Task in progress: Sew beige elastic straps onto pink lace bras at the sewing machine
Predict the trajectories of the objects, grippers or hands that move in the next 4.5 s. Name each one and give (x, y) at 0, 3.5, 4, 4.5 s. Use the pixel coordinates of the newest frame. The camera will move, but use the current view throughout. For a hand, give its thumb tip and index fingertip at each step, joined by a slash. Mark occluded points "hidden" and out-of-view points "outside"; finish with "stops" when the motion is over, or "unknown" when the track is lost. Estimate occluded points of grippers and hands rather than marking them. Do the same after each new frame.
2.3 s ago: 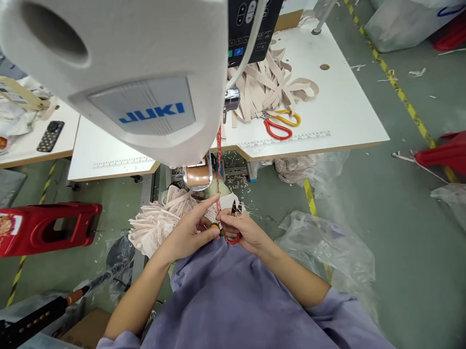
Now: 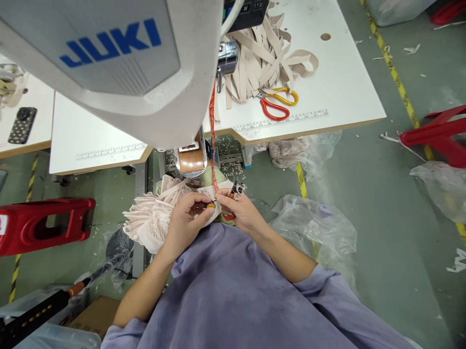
pink lace bra with beige strap: (218, 194) (218, 194) (218, 194) (205, 196)
red cord with small metal tool: (217, 188) (214, 70) stops
right hand: (217, 196)/(216, 200) outside outside (233, 249)/(204, 215)

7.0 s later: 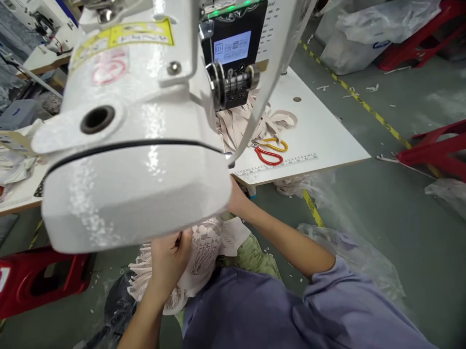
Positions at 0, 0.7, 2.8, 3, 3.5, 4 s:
pink lace bra with beige strap: (211, 238) (212, 228) (224, 238) (224, 240) (229, 253) (225, 264)
left hand: (188, 227)/(192, 219) (192, 224)/(197, 217) (183, 237)/(179, 231) (195, 239)/(196, 232) (221, 261)/(222, 264) (211, 266)/(217, 260)

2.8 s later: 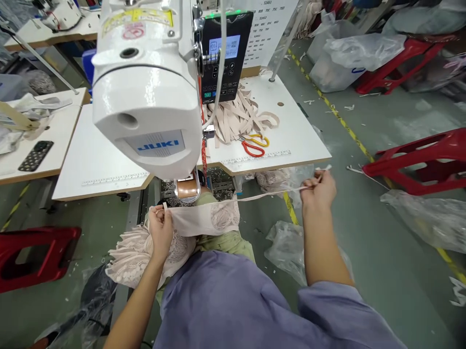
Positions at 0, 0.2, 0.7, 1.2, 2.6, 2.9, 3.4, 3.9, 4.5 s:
pink lace bra with beige strap: (206, 218) (206, 218) (207, 225) (201, 232) (199, 232) (198, 231) (197, 225) (197, 223) (195, 209)
left hand: (168, 211)/(165, 207) (180, 210)/(181, 206) (200, 225)/(200, 229) (190, 226)/(196, 223) (192, 218)/(195, 219) (190, 218)/(195, 219) (192, 221)/(195, 220) (193, 216)/(197, 213) (178, 204)/(185, 198)

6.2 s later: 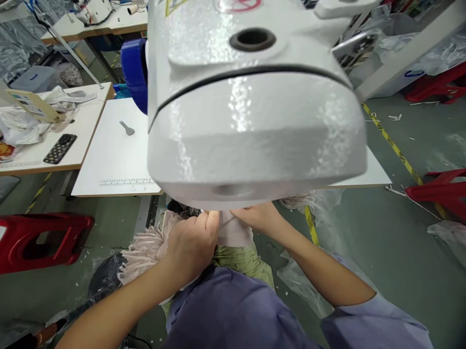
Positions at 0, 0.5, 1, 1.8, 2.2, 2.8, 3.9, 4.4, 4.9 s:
red and yellow handled scissors: (298, 163) (298, 163) (298, 163) (298, 163) (298, 163) (298, 163) (293, 154) (305, 216) (231, 273)
pink lace bra with beige strap: (233, 230) (232, 227) (237, 226) (223, 223) (218, 283) (208, 252) (232, 244) (227, 256) (219, 256)
left hand: (203, 222)/(214, 212) (204, 221)/(213, 213) (206, 219)/(217, 207) (198, 218)/(196, 213) (200, 252)/(205, 256) (189, 235)/(190, 240) (205, 234)/(203, 246) (207, 238)/(212, 244) (207, 242)/(214, 251)
right hand: (229, 202)/(220, 199) (228, 197)/(216, 194) (230, 197)/(218, 184) (233, 203)/(230, 192) (217, 290)/(223, 293) (197, 238)/(197, 236) (294, 161)/(289, 152) (304, 221)/(305, 211) (238, 263)/(230, 247)

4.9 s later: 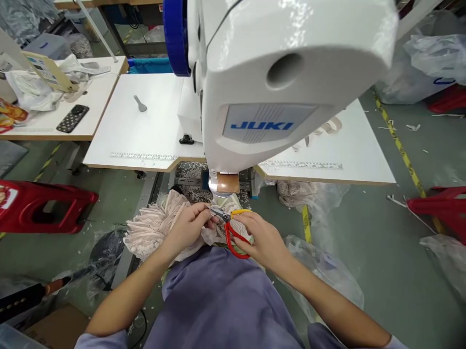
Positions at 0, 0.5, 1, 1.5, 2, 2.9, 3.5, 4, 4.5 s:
red and yellow handled scissors: (234, 228) (239, 235) (233, 231) (283, 189) (317, 142) stops
pink lace bra with beige strap: (221, 223) (219, 221) (217, 222) (226, 223) (231, 225) (242, 194) stops
left hand: (211, 210)/(217, 219) (209, 202)/(209, 215) (210, 204)/(210, 215) (198, 202)/(203, 199) (220, 211)/(213, 218) (224, 189)/(223, 181) (222, 186)/(222, 181) (221, 188)/(220, 180) (218, 190)/(218, 183)
right hand: (236, 233)/(232, 219) (241, 245)/(237, 225) (233, 233)/(228, 220) (278, 192)/(280, 183) (240, 233)/(234, 212) (235, 159)/(238, 160) (235, 158)/(239, 159) (232, 156)/(233, 155) (235, 155)/(236, 158)

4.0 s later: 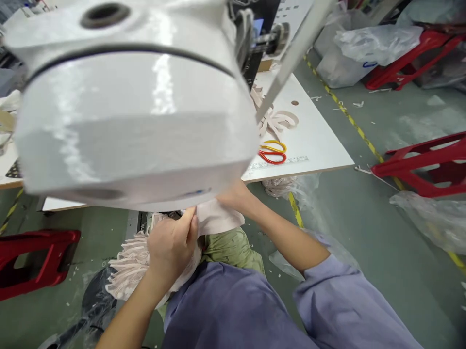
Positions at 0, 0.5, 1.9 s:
pink lace bra with beige strap: (217, 217) (215, 215) (215, 233)
left hand: (193, 217)/(192, 207) (192, 219)/(192, 209) (209, 250)/(201, 236)
right hand: (199, 180)/(200, 179) (201, 179)/(203, 181) (216, 234)/(216, 236)

